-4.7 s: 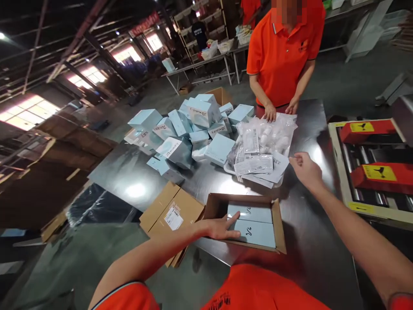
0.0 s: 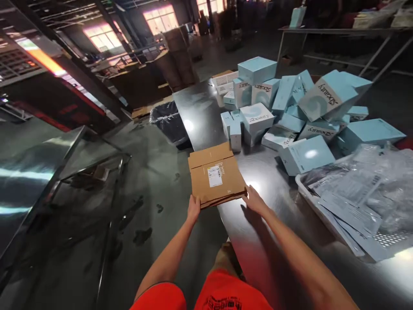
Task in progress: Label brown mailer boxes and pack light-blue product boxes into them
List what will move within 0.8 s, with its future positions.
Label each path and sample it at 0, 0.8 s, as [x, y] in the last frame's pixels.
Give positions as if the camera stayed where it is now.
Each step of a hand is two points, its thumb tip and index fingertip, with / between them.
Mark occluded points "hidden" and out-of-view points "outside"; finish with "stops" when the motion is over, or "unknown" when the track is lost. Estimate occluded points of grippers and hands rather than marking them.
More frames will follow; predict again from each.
flat brown mailer box with label: [216, 175] [302, 294]
right hand: [246, 195]/[247, 186] [376, 264]/[404, 238]

